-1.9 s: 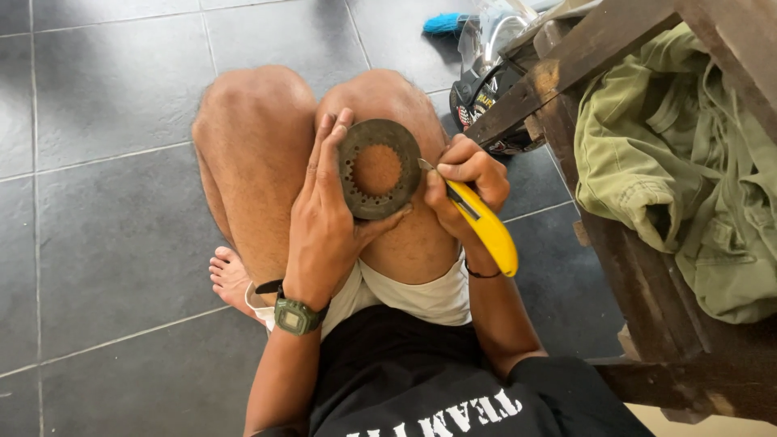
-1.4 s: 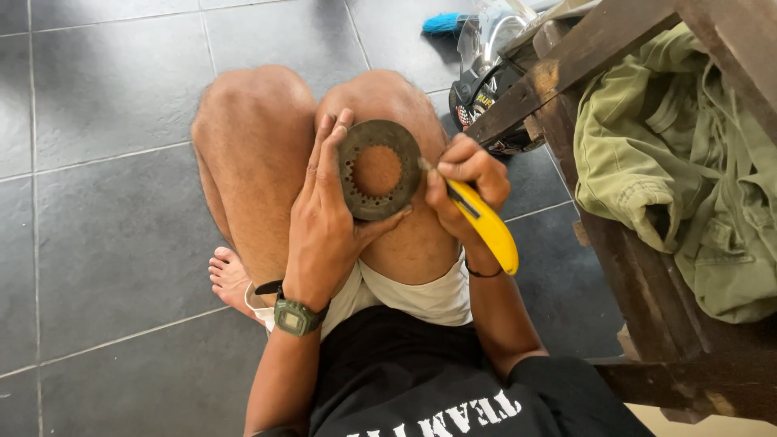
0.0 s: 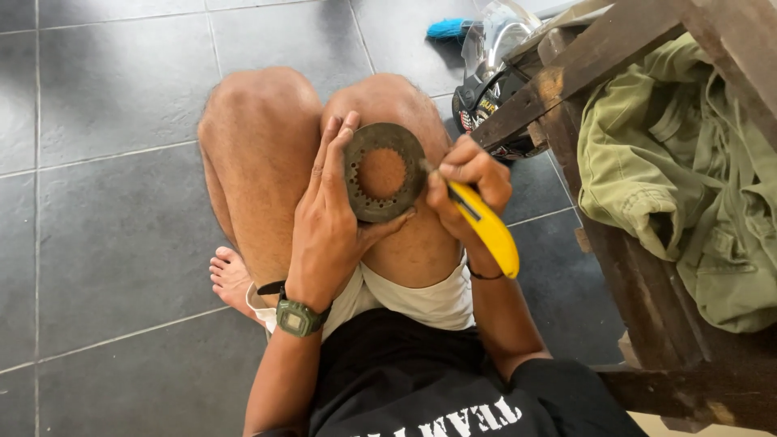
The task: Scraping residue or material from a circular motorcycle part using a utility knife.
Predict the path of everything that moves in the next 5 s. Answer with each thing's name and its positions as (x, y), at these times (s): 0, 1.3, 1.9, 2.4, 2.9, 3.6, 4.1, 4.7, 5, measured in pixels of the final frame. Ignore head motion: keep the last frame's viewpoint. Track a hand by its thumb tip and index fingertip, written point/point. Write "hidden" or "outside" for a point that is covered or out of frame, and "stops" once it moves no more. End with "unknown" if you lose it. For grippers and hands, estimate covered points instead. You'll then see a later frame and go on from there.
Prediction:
right hand: (430, 176)/(446, 186) (455, 189)/(459, 186) (431, 191)/(451, 200) (428, 189)/(448, 193) (432, 203)/(446, 198) (430, 193)/(447, 200) stops

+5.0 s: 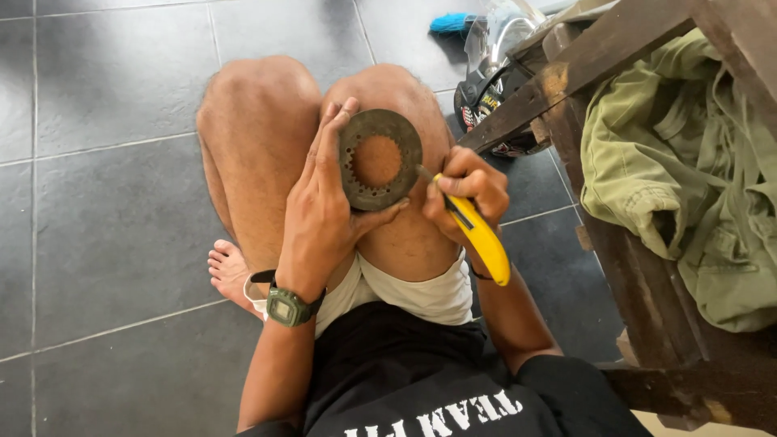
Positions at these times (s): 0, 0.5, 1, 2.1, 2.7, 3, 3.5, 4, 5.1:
yellow utility knife: (474, 225) (473, 225) (473, 227) (468, 230) (468, 235) (479, 234) (468, 220) (464, 171) (503, 206)
left hand: (410, 198)/(343, 115) (410, 197)/(344, 116) (410, 197)/(342, 116) (410, 195)/(343, 112) (411, 197)/(342, 113) (411, 201)/(341, 116) (410, 219)/(327, 128) (407, 200)/(329, 122) (397, 212)/(371, 97)
right hand: (428, 185)/(446, 196) (429, 184)/(447, 194) (428, 188)/(443, 200) (423, 185)/(441, 196) (423, 188)/(440, 200) (431, 197)/(448, 200) (416, 210)/(460, 163) (411, 154)/(465, 115) (474, 169)/(488, 163)

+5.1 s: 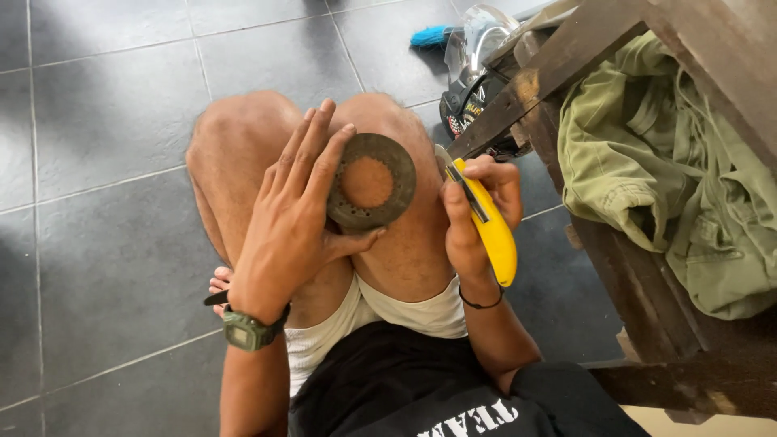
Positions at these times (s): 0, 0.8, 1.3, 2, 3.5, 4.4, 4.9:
toothed metal clutch plate ring: (368, 182) (411, 182) (384, 184) (376, 185) (396, 177) (380, 176) (379, 175)
yellow utility knife: (486, 218) (497, 248) (473, 274) (465, 273) (483, 279) (459, 274) (461, 272)
left hand: (385, 231)/(349, 126) (383, 253)/(368, 139) (413, 240)/(338, 167) (406, 215)/(347, 159) (407, 245)/(366, 128) (398, 224)/(383, 129) (401, 221)/(369, 135)
right hand: (454, 185)/(468, 178) (445, 218)/(482, 200) (445, 257)/(453, 221) (430, 237)/(448, 225) (445, 240)/(457, 232) (412, 228)/(428, 230) (418, 222)/(434, 227)

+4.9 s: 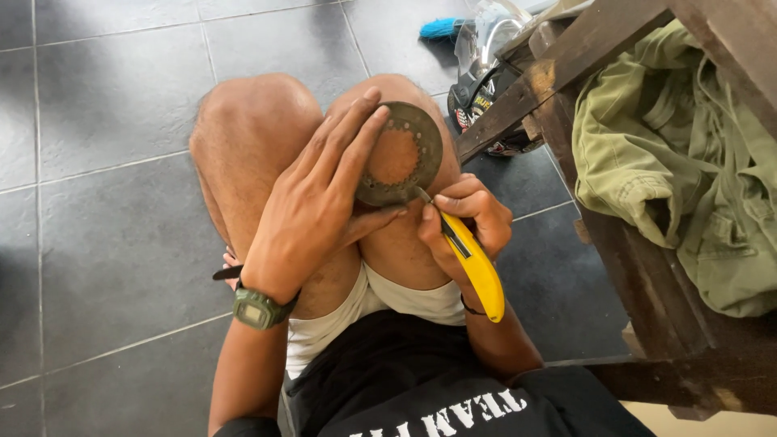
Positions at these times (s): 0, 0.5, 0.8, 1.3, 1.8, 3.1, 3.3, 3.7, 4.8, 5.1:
toothed metal clutch plate ring: (392, 154) (385, 158) (390, 154) (395, 154) (393, 160) (368, 150) (365, 148) (365, 148) (365, 175) (362, 172)
yellow utility knife: (471, 256) (471, 257) (461, 267) (466, 270) (477, 257) (483, 234) (473, 234) (469, 235) (499, 207) (480, 237)
left hand: (412, 203)/(384, 111) (395, 199)/(357, 129) (396, 199)/(362, 129) (399, 201)/(370, 138) (400, 208)/(425, 115) (377, 214)/(403, 101) (376, 212)/(398, 109) (382, 209)/(397, 106) (403, 202)/(377, 109) (398, 194)/(377, 114)
right hand: (429, 204)/(445, 210) (424, 207)/(441, 212) (418, 214)/(431, 220) (418, 213)/(433, 221) (434, 205)/(449, 209) (435, 198)/(439, 185) (421, 187)/(436, 188) (418, 189)/(434, 190) (459, 218)/(487, 169) (508, 354)/(454, 187)

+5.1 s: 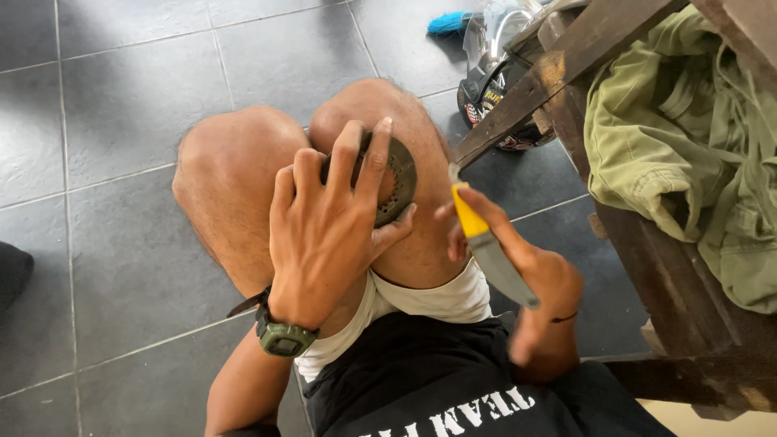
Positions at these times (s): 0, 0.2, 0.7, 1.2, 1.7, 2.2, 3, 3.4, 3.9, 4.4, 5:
yellow utility knife: (488, 240) (470, 244) (458, 216) (459, 221) (460, 212) (460, 212) (458, 200) (456, 204) (453, 201) (454, 207) (453, 193)
left hand: (406, 198)/(382, 121) (400, 200)/(375, 123) (410, 193)/(381, 122) (421, 192)/(386, 125) (421, 189)/(386, 123) stops
right hand: (518, 358)/(461, 191) (490, 308)/(457, 215) (437, 210)/(445, 194) (431, 212)/(456, 222) (433, 202)/(450, 211) (434, 201)/(448, 206) (426, 192)/(449, 199) (428, 194)/(458, 205) (423, 192)/(450, 202) (421, 198)/(448, 203) (422, 189)/(447, 194)

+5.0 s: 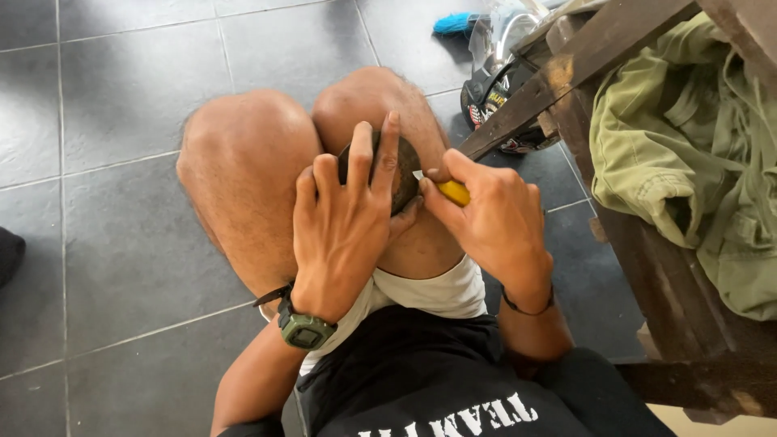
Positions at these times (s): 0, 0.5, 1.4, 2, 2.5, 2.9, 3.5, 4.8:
yellow utility knife: (455, 192) (458, 199) (455, 191) (450, 177) (454, 188) (455, 188) (447, 165) (453, 191)
left hand: (418, 186)/(391, 116) (423, 188)/(393, 117) (419, 189)/(393, 115) (419, 184)/(391, 114) (415, 192)/(392, 114) (417, 191)/(392, 114) (413, 189)/(388, 113) (411, 189)/(369, 115)
right hand: (424, 187)/(449, 193) (426, 190)/(447, 193) (423, 181)/(446, 184) (420, 171)/(441, 172) (421, 177)/(442, 179) (419, 176)/(445, 181) (412, 158)/(438, 165) (419, 183)/(448, 186)

